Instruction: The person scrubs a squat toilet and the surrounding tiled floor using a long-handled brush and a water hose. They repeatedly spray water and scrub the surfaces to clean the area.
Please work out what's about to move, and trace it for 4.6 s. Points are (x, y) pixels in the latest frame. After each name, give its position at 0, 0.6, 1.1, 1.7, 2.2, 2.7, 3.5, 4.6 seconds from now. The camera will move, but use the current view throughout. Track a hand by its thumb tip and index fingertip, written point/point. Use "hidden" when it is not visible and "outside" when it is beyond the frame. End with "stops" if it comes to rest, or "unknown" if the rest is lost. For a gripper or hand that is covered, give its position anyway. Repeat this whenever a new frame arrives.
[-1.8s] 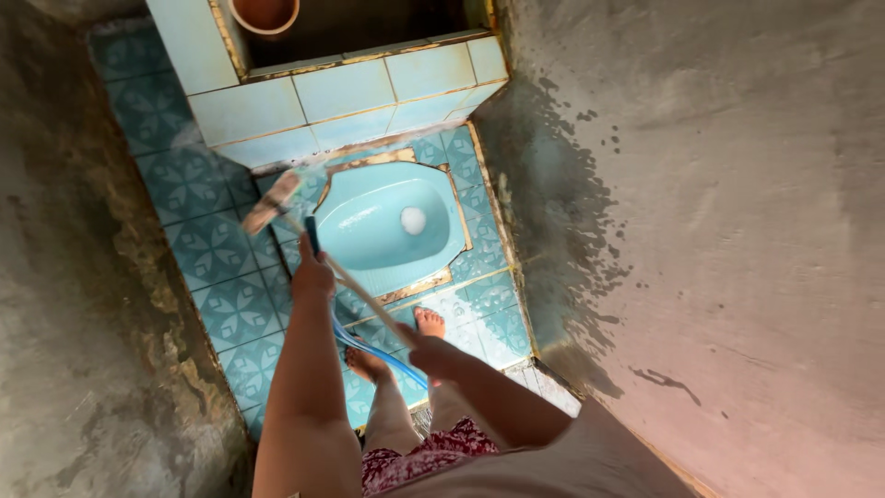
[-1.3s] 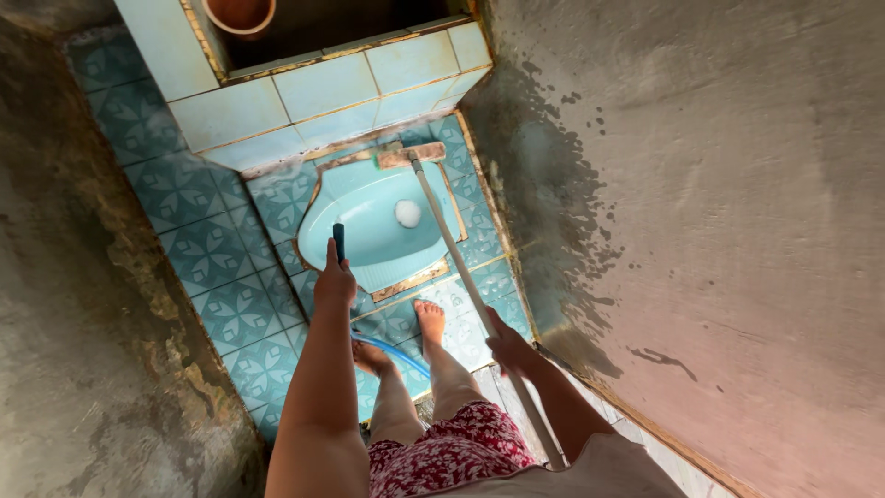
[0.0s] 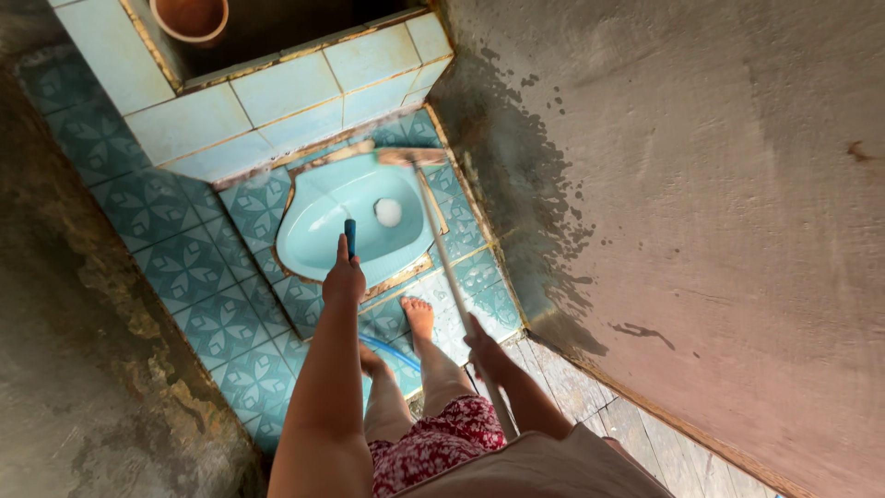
long-handled scrub brush: (458, 297) (447, 300) (445, 270) (359, 298) (334, 303) (334, 312) (460, 358) (524, 347)
blue water hose: (362, 338) (345, 339) (376, 336) (329, 361) (313, 376) (313, 367) (345, 374) (388, 349)
left hand: (355, 257)/(338, 233) (337, 264)/(321, 242) (370, 265)/(355, 241) (307, 314)/(288, 294) (283, 336)/(263, 317) (289, 340)/(270, 319) (330, 355)/(320, 328) (445, 311)/(438, 285)
right hand: (468, 347)/(470, 318) (462, 333)/(465, 303) (449, 295)/(449, 263) (385, 328)/(374, 301) (356, 323)/(342, 296) (356, 340)/(344, 314) (478, 378)/(461, 357) (536, 379)/(536, 355)

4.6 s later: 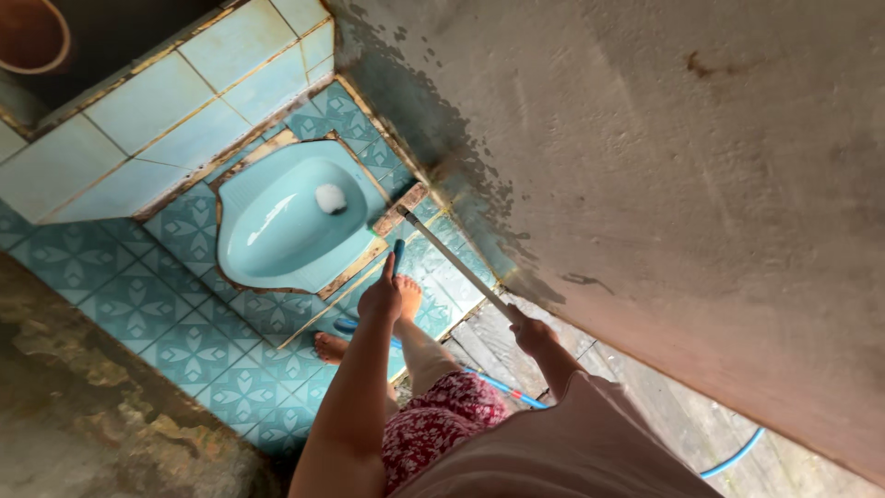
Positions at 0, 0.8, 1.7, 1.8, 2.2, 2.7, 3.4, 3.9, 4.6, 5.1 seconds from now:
long-handled scrub brush: (491, 296) (486, 270) (468, 238) (487, 264) (429, 199) (357, 209) (410, 200) (310, 275) (344, 302) (388, 314)
blue water hose: (348, 326) (408, 319) (392, 292) (389, 292) (389, 293) (324, 285) (307, 318) (296, 345) (307, 340) (308, 345)
left hand: (398, 279)/(388, 254) (405, 237)/(391, 213) (378, 180)/(362, 155) (372, 182)/(356, 157) (374, 199)/(358, 177) (278, 222)/(253, 205) (261, 275)/(235, 262) (258, 327)/(235, 317) (283, 331)/(264, 315) (291, 344)/(271, 330)
right hand: (506, 325)/(504, 302) (512, 310)/(501, 290) (495, 279)/(488, 259) (509, 292)/(503, 272) (446, 226)/(441, 207) (378, 226)/(365, 208) (426, 217)/(419, 200) (346, 285)/(331, 271) (385, 319)/(371, 302) (423, 328)/(406, 311)

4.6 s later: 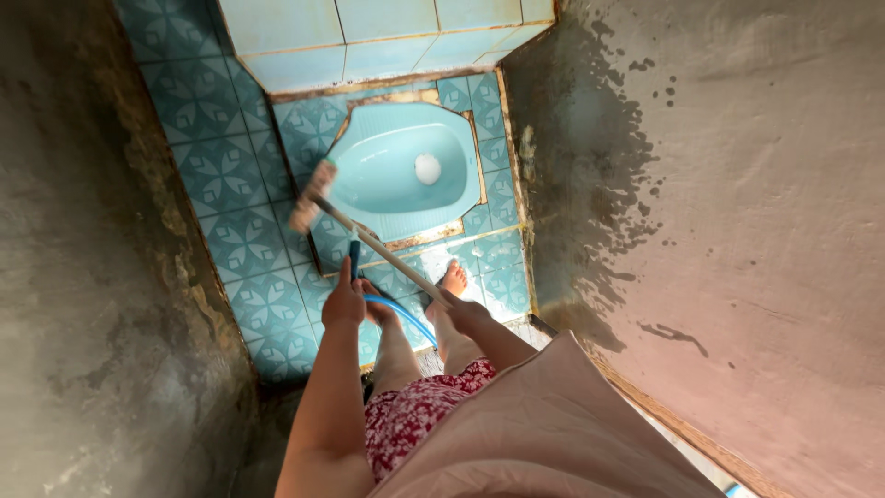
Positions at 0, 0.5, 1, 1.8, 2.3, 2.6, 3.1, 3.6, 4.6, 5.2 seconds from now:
long-handled scrub brush: (415, 278) (453, 307) (382, 301) (302, 252) (260, 186) (229, 95) (189, 33) (132, 63) (132, 89) (167, 142)
blue water hose: (373, 299) (370, 304) (347, 330) (250, 333) (229, 295) (184, 217) (147, 154) (134, 166) (113, 184) (107, 190)
left hand: (357, 281)/(344, 258) (356, 297)/(341, 275) (313, 309)/(290, 292) (210, 266)/(190, 250) (194, 223)/(171, 206) (133, 127)/(107, 110) (100, 59)/(69, 37) (91, 78)/(70, 60) (72, 91)/(46, 67) (56, 86)/(29, 63)
right hand: (449, 311)/(439, 289) (483, 334)/(471, 312) (415, 326)/(402, 302) (319, 269)/(311, 249) (259, 190)/(258, 172) (229, 103)/(234, 95) (180, 20)/(188, 34) (131, 86)/(157, 76) (143, 124)/(161, 110) (170, 160)/(188, 172)

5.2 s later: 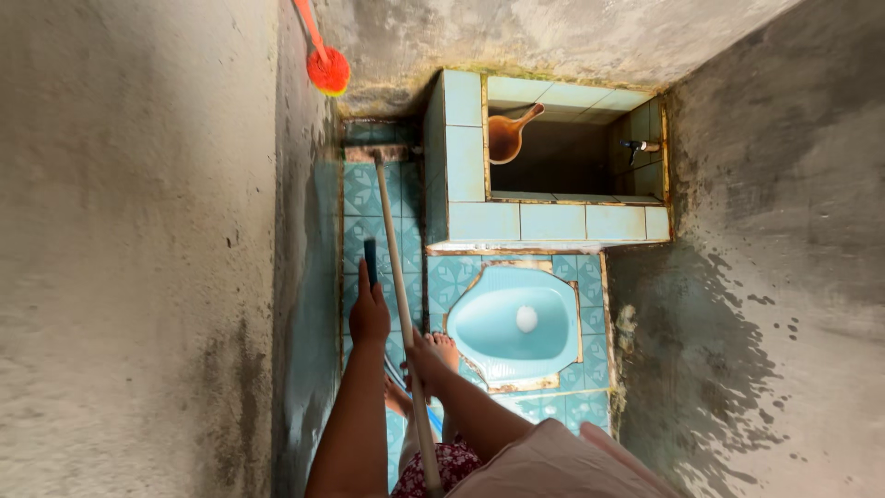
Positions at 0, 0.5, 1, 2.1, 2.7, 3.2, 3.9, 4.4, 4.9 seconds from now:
long-handled scrub brush: (404, 311) (396, 288) (389, 282) (383, 311) (378, 300) (383, 309) (380, 325) (374, 368) (386, 361)
blue water hose: (391, 371) (393, 360) (416, 357) (436, 310) (438, 310) (435, 313) (447, 318) (443, 322) (445, 330)
left hand: (379, 283)/(361, 260) (417, 311)/(383, 305) (399, 314)/(352, 285) (384, 345)/(380, 330) (379, 322)/(382, 313) (381, 332)/(384, 328) (379, 361)/(377, 345) (371, 432)/(367, 421) (377, 399)/(374, 388)
right hand: (410, 331)/(407, 335) (409, 297)/(402, 286) (415, 344)/(415, 328) (413, 249)/(415, 225) (421, 253)/(422, 229) (414, 250)/(417, 222) (436, 261)/(444, 232) (430, 264)/(436, 235) (436, 274)/(445, 245)

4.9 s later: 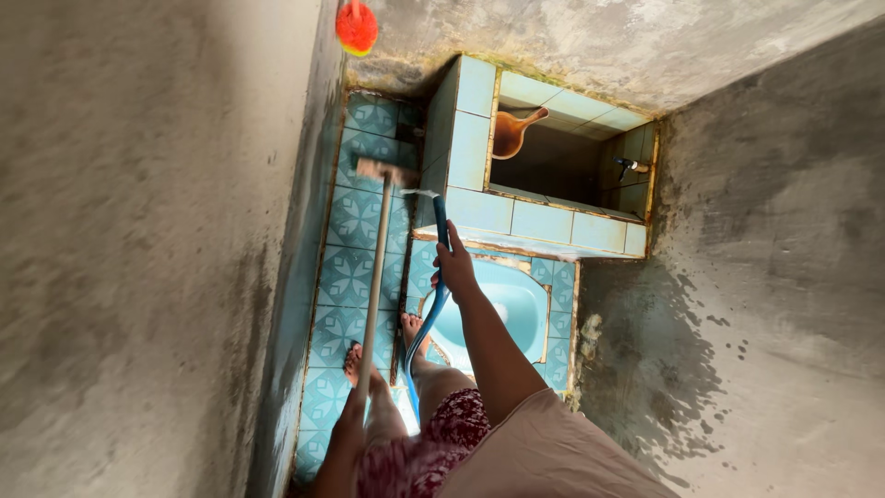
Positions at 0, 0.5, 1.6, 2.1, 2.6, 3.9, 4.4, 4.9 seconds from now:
long-handled scrub brush: (371, 329) (374, 304) (360, 276) (364, 294) (370, 251) (362, 286) (354, 307) (354, 325)
blue water hose: (438, 302) (420, 309) (427, 295) (428, 292) (433, 285) (424, 304) (427, 299) (422, 309)
left hand: (357, 363)/(354, 355) (365, 344)/(362, 340) (353, 313)/(355, 306) (360, 326)/(364, 326) (363, 279)/(369, 281) (357, 318)/(357, 318) (354, 362)/(353, 358) (351, 363)/(351, 372)
right hand: (439, 245)/(451, 220) (407, 248)/(411, 218) (418, 231)/(425, 206) (420, 228)/(428, 200) (430, 227)/(439, 201) (415, 241)/(422, 214) (416, 240)/(423, 212) (409, 249)/(413, 220)

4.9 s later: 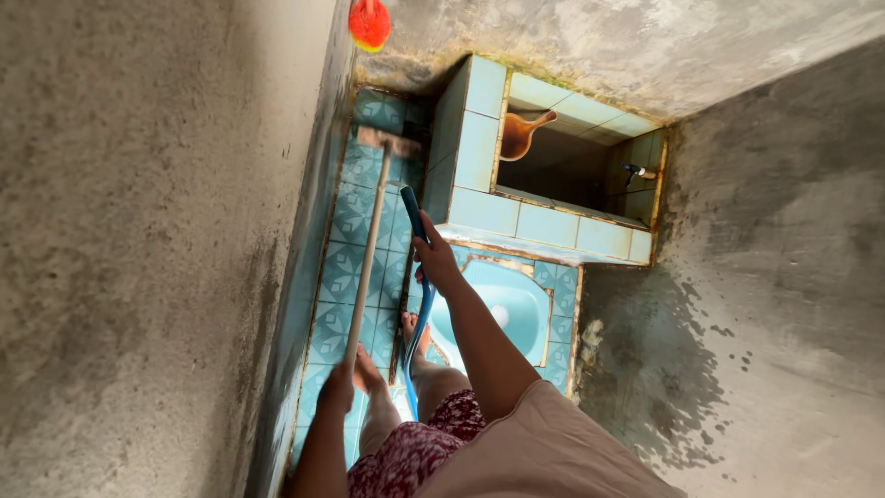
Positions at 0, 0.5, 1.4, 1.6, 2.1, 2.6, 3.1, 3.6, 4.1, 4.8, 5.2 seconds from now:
long-handled scrub brush: (357, 315) (345, 358) (378, 291) (378, 280) (356, 405) (385, 270) (398, 344) (396, 392) (425, 437) outside outside
blue water hose: (427, 302) (430, 312) (420, 304) (423, 307) (429, 321) (428, 332) (446, 448) outside outside outside outside
left hand: (351, 353)/(351, 363) (324, 408)/(322, 414) (371, 334)/(369, 338) (375, 312)/(373, 320) (349, 431)/(348, 431) (390, 308)/(388, 305) (407, 379)/(396, 350) (419, 415)/(409, 408) (435, 481)/(427, 478) outside outside
right hand: (417, 241)/(424, 212) (426, 255)/(434, 230) (417, 248)/(426, 223) (417, 252)/(424, 226) (410, 269)/(410, 243) (409, 289)/(409, 264) (429, 406)/(425, 371) outside outside outside/(502, 496) outside/(501, 485)

